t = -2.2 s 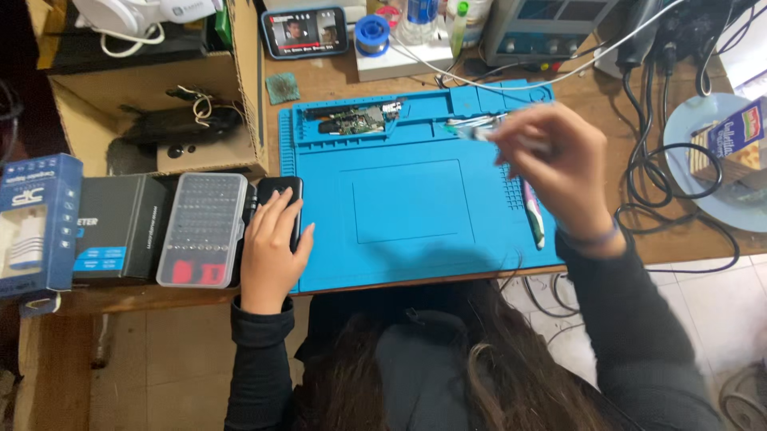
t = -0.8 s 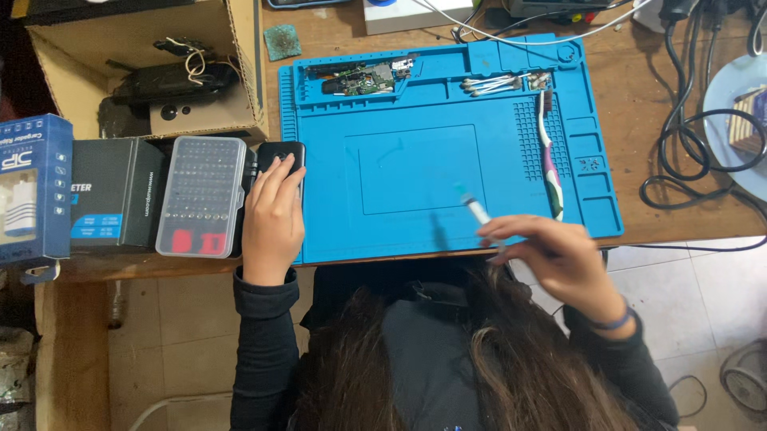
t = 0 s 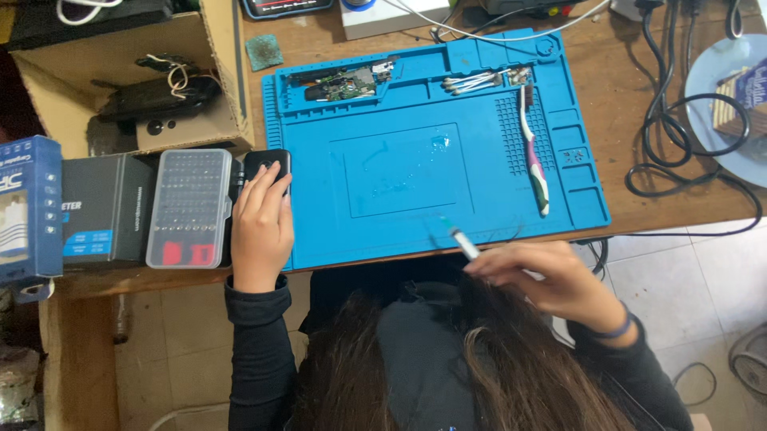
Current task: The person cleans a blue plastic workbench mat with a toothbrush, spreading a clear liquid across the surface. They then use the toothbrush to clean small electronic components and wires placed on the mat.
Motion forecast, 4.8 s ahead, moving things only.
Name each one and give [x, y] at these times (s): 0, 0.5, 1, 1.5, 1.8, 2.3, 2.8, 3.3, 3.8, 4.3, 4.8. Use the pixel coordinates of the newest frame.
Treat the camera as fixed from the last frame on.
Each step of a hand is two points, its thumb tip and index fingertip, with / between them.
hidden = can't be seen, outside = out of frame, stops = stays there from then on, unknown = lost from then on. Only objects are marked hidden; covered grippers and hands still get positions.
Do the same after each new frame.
small syringe with green tip: [465, 244] [535, 250] [511, 257] [455, 195] [417, 80] [384, 37] stops
pink and white toothbrush: [531, 151] [531, 151] [531, 151] [531, 151] [531, 151] [531, 151] [533, 143] [589, 153] [596, 161] [588, 177] [555, 192]
black Motorola smartphone: [267, 189] [267, 189] [267, 189] [267, 189] [267, 189] [267, 189] [267, 189] [267, 189] [262, 197] [236, 183] [171, 216]
left hand: [284, 198]/[290, 174] [286, 196]/[292, 174] [288, 197]/[291, 174] [286, 194]/[290, 176] [286, 198]/[288, 175] [291, 201]/[289, 176] [359, 300]/[385, 235] [466, 294]/[478, 284] [287, 222]/[261, 186] [231, 213]/[221, 183] [164, 241]/[176, 223]
right hand: [493, 274]/[483, 275] [561, 281]/[561, 293] [529, 296]/[534, 297] [460, 248]/[457, 239] [453, 95]/[436, 115] [424, 44]/[410, 61] [521, 173]/[550, 152] [609, 183]/[588, 157] [607, 178]/[597, 159] [614, 196]/[601, 175] [577, 204]/[565, 182]

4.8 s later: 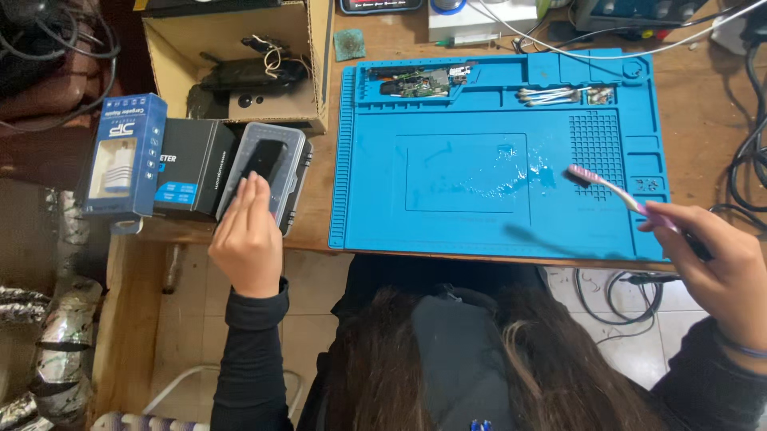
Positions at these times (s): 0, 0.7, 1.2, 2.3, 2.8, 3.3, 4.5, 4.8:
pink and white toothbrush: [640, 210] [452, 212] [411, 148] [393, 103] [409, 100] [402, 114] [397, 131] [393, 143]
left hand: [250, 197]/[263, 182] [274, 201]/[280, 186] [307, 228]/[318, 220] [331, 231]/[333, 236] stops
right hand: [658, 228]/[648, 203] [493, 228]/[448, 212] [441, 151]/[423, 161] [429, 108]/[400, 115] [446, 106]/[417, 112] [433, 116]/[403, 124] [432, 140]/[402, 145] [431, 151]/[398, 158]

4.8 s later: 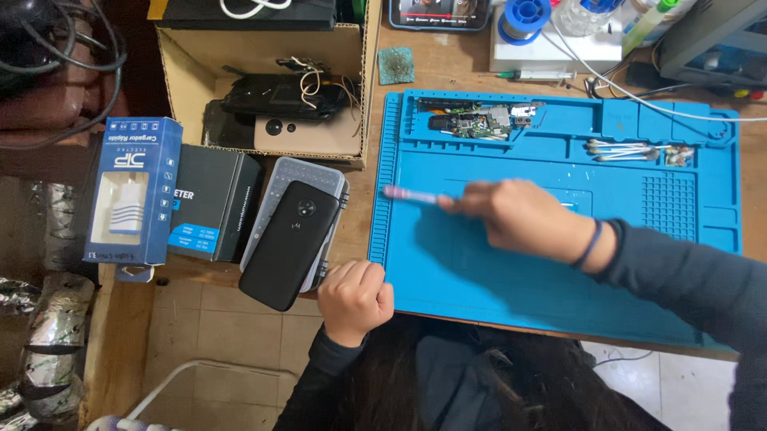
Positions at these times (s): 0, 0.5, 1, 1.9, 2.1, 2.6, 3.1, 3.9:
pink and white toothbrush: [447, 202] [453, 219] [452, 179] [437, 208] [440, 284] [507, 215] [505, 209] [503, 187]
left hand: [368, 287]/[370, 294] [367, 297]/[371, 304] [369, 293]/[372, 298] [363, 285]/[366, 295] [361, 278]/[367, 290] [367, 277]/[387, 248] stops
right hand: [488, 212]/[449, 215] [500, 243]/[453, 228] [493, 209]/[453, 186] [447, 229]/[440, 222] [455, 310]/[442, 303] [535, 237]/[505, 223] [546, 220]/[512, 223] [531, 209]/[503, 206]

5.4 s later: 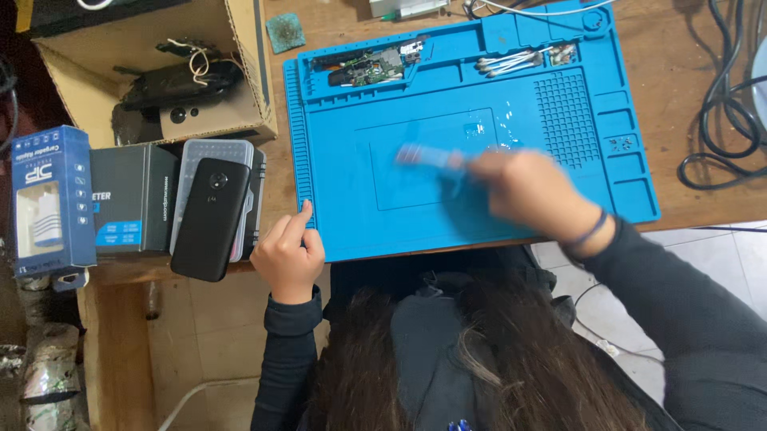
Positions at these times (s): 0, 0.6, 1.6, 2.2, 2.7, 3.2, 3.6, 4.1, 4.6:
pink and white toothbrush: [459, 163] [407, 184] [538, 147] [608, 161] [520, 237] [574, 188] [524, 213] [568, 143] [574, 115]
left hand: [297, 233]/[311, 207] [297, 232]/[312, 210] [294, 224]/[312, 207] [292, 223]/[309, 207] [292, 222]/[309, 208] [292, 226]/[310, 210] [292, 224]/[310, 210] [298, 230]/[307, 209] [385, 213]/[334, 160]
right hand: [497, 180]/[462, 173] [443, 205]/[405, 191] [562, 173]/[536, 148] [610, 188]/[604, 157] [550, 265]/[517, 235] [612, 218]/[566, 175] [547, 234]/[519, 209] [602, 174]/[563, 140] [597, 137]/[565, 108]

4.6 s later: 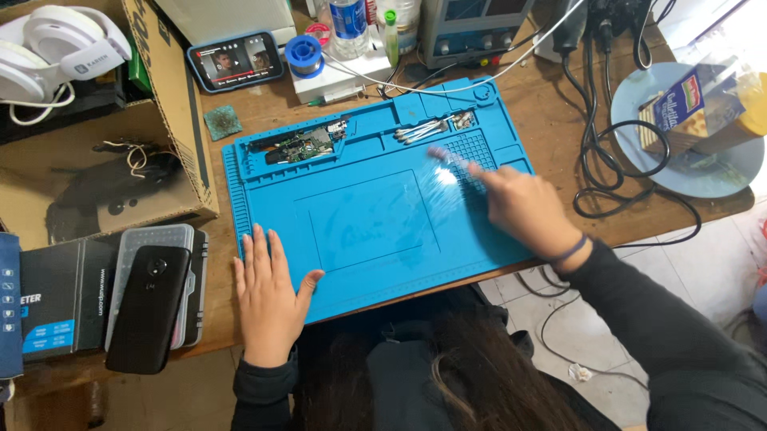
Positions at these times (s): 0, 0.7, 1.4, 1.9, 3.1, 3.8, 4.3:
pink and white toothbrush: [475, 169] [451, 186] [452, 188] [482, 160] [439, 143] [440, 150] [458, 142]
right hand: [496, 185]/[466, 164] [478, 209]/[448, 184] [470, 205]/[450, 188] [511, 176]/[482, 164] [464, 146]/[447, 145] [467, 150]/[444, 152] [477, 149]/[459, 144]

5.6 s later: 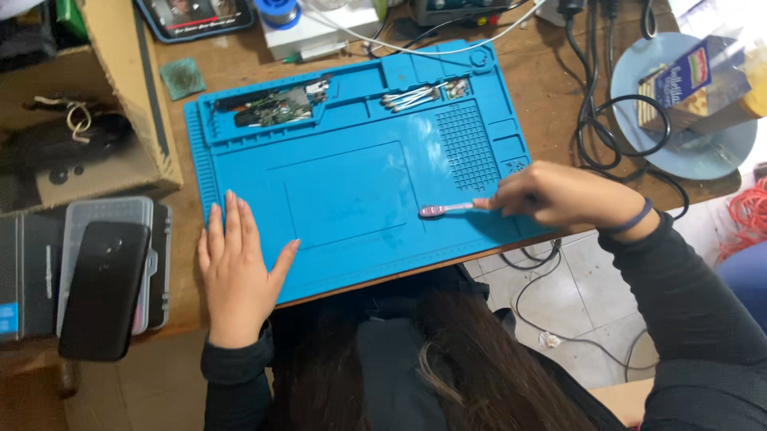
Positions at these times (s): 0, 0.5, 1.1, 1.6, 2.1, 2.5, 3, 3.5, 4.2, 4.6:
pink and white toothbrush: [481, 205] [441, 180] [420, 185] [400, 194] [389, 228] [370, 252] [419, 203] [392, 197] [346, 238] [369, 193]
left hand: [296, 245]/[242, 198] [319, 289]/[242, 206] [317, 288]/[267, 208] stops
right hand: [516, 204]/[492, 221] [459, 205]/[440, 199] [436, 201]/[419, 198] [422, 206]/[399, 204] [417, 242]/[396, 245] [399, 264]/[367, 263] [443, 215]/[419, 210] [412, 211]/[389, 206] [371, 247]/[340, 249] [391, 203]/[370, 204]

